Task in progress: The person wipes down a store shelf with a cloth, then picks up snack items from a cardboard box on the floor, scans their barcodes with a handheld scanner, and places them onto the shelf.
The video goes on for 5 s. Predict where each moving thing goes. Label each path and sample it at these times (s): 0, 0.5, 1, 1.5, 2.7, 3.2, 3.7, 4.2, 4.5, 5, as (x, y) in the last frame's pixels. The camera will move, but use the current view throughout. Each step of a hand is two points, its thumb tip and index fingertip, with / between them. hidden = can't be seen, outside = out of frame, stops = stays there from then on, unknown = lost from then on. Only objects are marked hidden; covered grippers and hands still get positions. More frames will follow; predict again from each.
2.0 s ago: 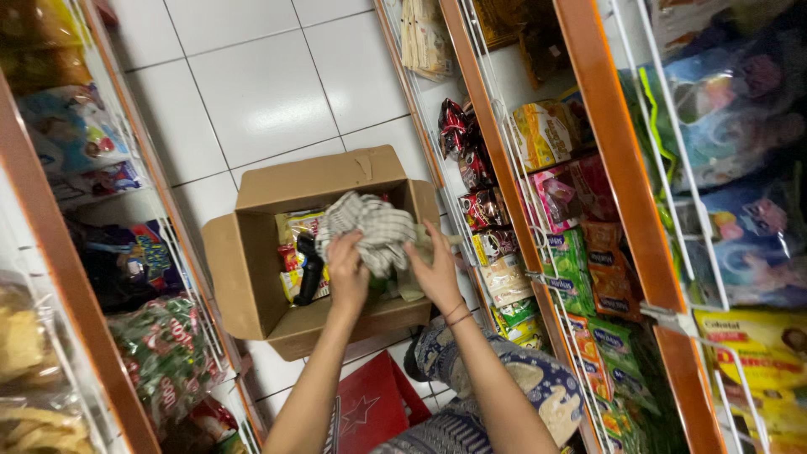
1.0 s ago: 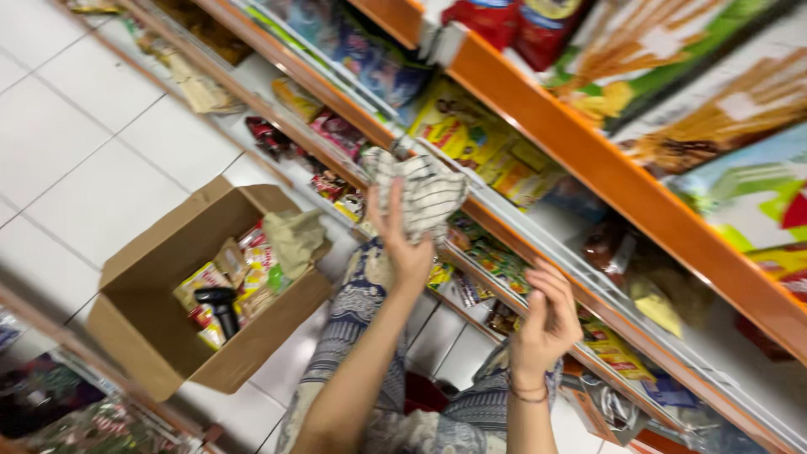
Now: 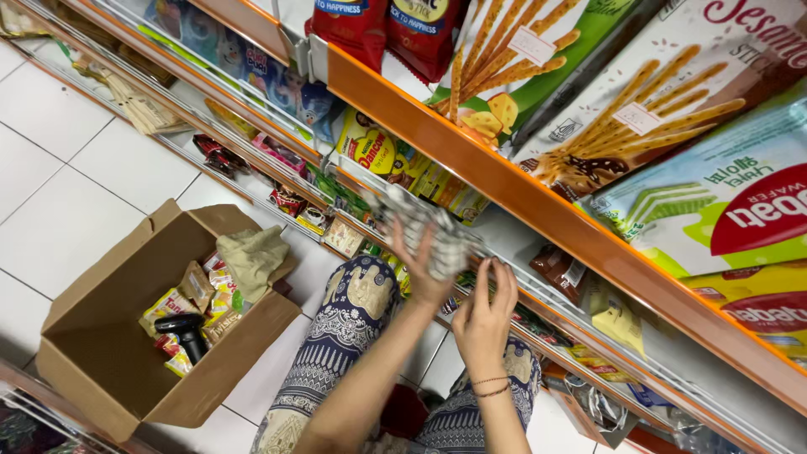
checkered cloth: (429, 233) (450, 244) (398, 216) (349, 188) (553, 322) (644, 386) outside outside outside outside
left hand: (464, 249)/(429, 217) (467, 272)/(469, 238) (386, 214)/(398, 206) (339, 180)/(352, 167) (548, 325)/(559, 317) (640, 388)/(656, 383) outside outside outside outside
right hand: (473, 298)/(485, 259) (460, 301)/(471, 270) (468, 296)/(470, 259) (470, 295)/(474, 259) (553, 391)/(584, 378) (603, 442)/(639, 437) outside outside outside outside

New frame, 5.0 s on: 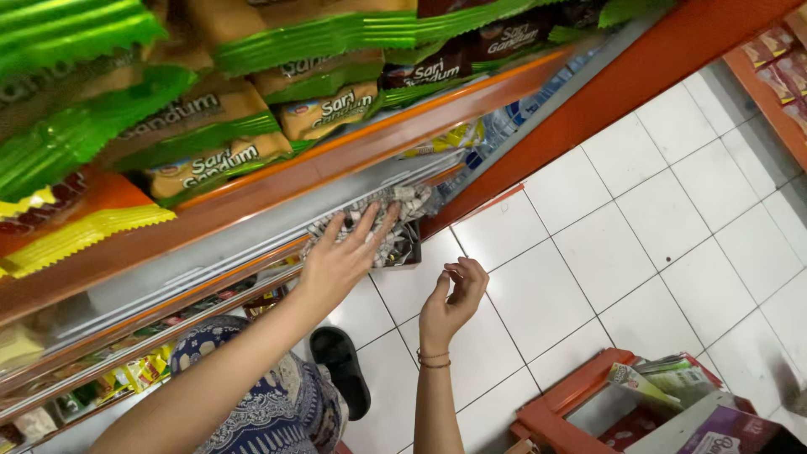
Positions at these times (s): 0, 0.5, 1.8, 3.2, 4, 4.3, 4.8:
checkered cloth: (372, 223) (413, 193) outside outside outside outside outside
left hand: (369, 243)/(390, 206) (399, 221)/(413, 197) (14, 393)/outside outside outside outside outside
right hand: (445, 276)/(456, 261) (425, 288)/(438, 263) (93, 395)/(27, 385) outside outside outside outside

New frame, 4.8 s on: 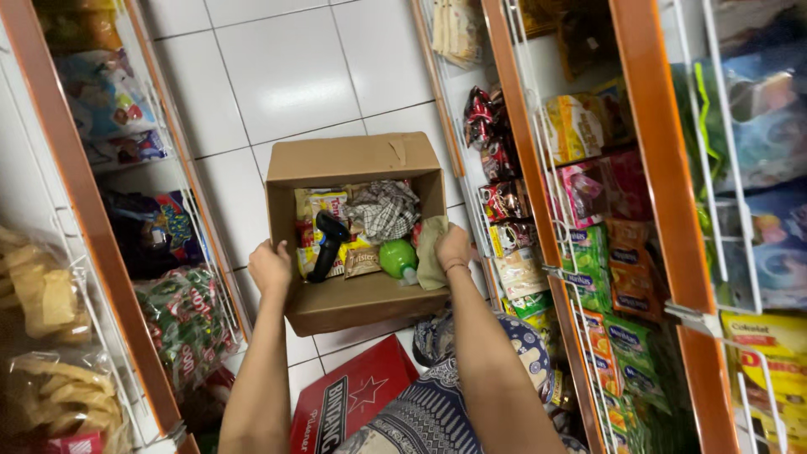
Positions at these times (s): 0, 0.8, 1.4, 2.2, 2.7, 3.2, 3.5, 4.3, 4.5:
cardboard box: (359, 233) (479, 291) outside outside outside outside outside outside outside
left hand: (281, 242)/(275, 248) (287, 232)/(273, 241) (454, 399)/(441, 387) outside outside outside outside outside outside/(672, 403)
right hand: (441, 233)/(444, 229) (599, 350)/(608, 338) outside outside outside outside outside outside outside

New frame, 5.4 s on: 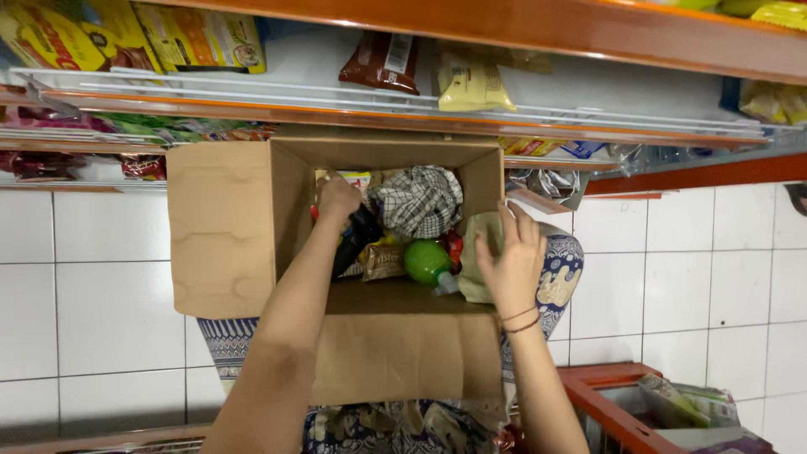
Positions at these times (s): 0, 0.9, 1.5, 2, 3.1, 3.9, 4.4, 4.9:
black barcode scanner: (357, 235) (357, 235) (356, 213) (407, 275) (494, 328) (554, 355) (571, 363) (504, 311)
yellow Tango wafer pack: (353, 187) (431, 236) (457, 244) (482, 250) (473, 268) (478, 237) (494, 239) (517, 257)
left hand: (353, 189)/(333, 173) (368, 260)/(387, 235) (362, 235)/(343, 217) (386, 305)/(387, 272) (433, 334)/(446, 294) (477, 354)/(482, 325) (481, 359)/(492, 328) (425, 333)/(445, 270)
right hand: (482, 236)/(501, 205) (452, 234)/(417, 223) (486, 240)/(439, 223) (528, 255)/(477, 228) (508, 262)/(500, 261) (524, 258)/(499, 255) (545, 260)/(505, 251) (473, 311)/(469, 301)

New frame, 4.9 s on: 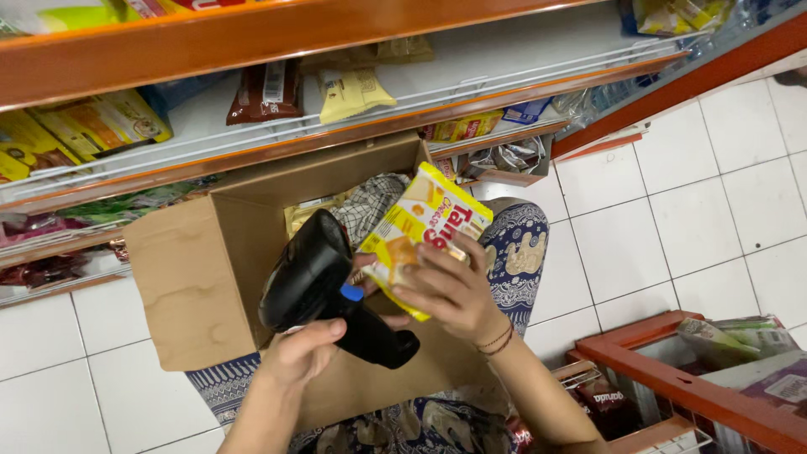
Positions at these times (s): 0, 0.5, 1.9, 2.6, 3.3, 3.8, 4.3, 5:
black barcode scanner: (322, 288) (425, 280) (722, 82) (748, 46) (729, 97) (371, 241) (354, 262) (297, 231)
yellow Tango wafer pack: (425, 236) (477, 234) (639, 69) (627, 61) (613, 55) (583, 39) stops
left hand: (343, 329)/(357, 268) (422, 330)/(415, 264) (573, 180)/(594, 126) (586, 150)/(600, 85) (516, 226)/(518, 183) (354, 279)/(329, 248) (353, 292)/(340, 256) (353, 280)/(349, 272)
right hand: (413, 298)/(396, 290) (460, 282)/(479, 234) (658, 87)/(687, 71) (646, 60)/(656, 53) (658, 51)/(659, 38) (482, 190)/(477, 181) (392, 226)/(386, 220) (395, 230)/(388, 224)

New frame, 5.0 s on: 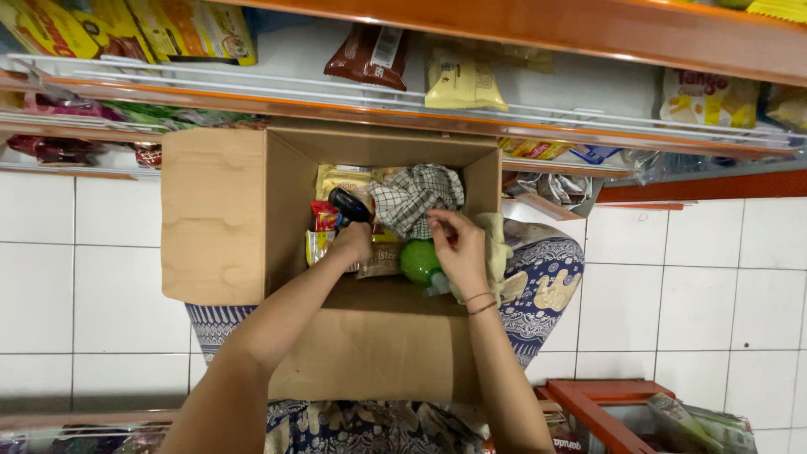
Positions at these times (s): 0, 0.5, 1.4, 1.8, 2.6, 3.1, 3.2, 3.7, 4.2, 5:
brown Twister snack pack: (382, 259) (385, 247) (403, 178) (434, 138) (500, 112) (473, 72) (472, 73) (475, 84) (473, 74) (473, 74)
left hand: (366, 250)/(364, 240) (381, 228)/(376, 208) (374, 189)/(375, 159) (396, 163)/(403, 126) (438, 135)/(444, 99) (449, 77)/(446, 64) (451, 74)/(448, 53) (446, 79)/(448, 72) (423, 137)/(421, 119) (376, 234)/(379, 225)
right hand: (436, 222)/(430, 214) (377, 265)/(386, 222) (475, 158)/(486, 114) (473, 129)/(493, 70) (522, 128)/(539, 100) (508, 71)/(534, 69) (512, 62)/(537, 58) (514, 75)/(532, 64) (498, 100)/(517, 85) (419, 200)/(422, 189)

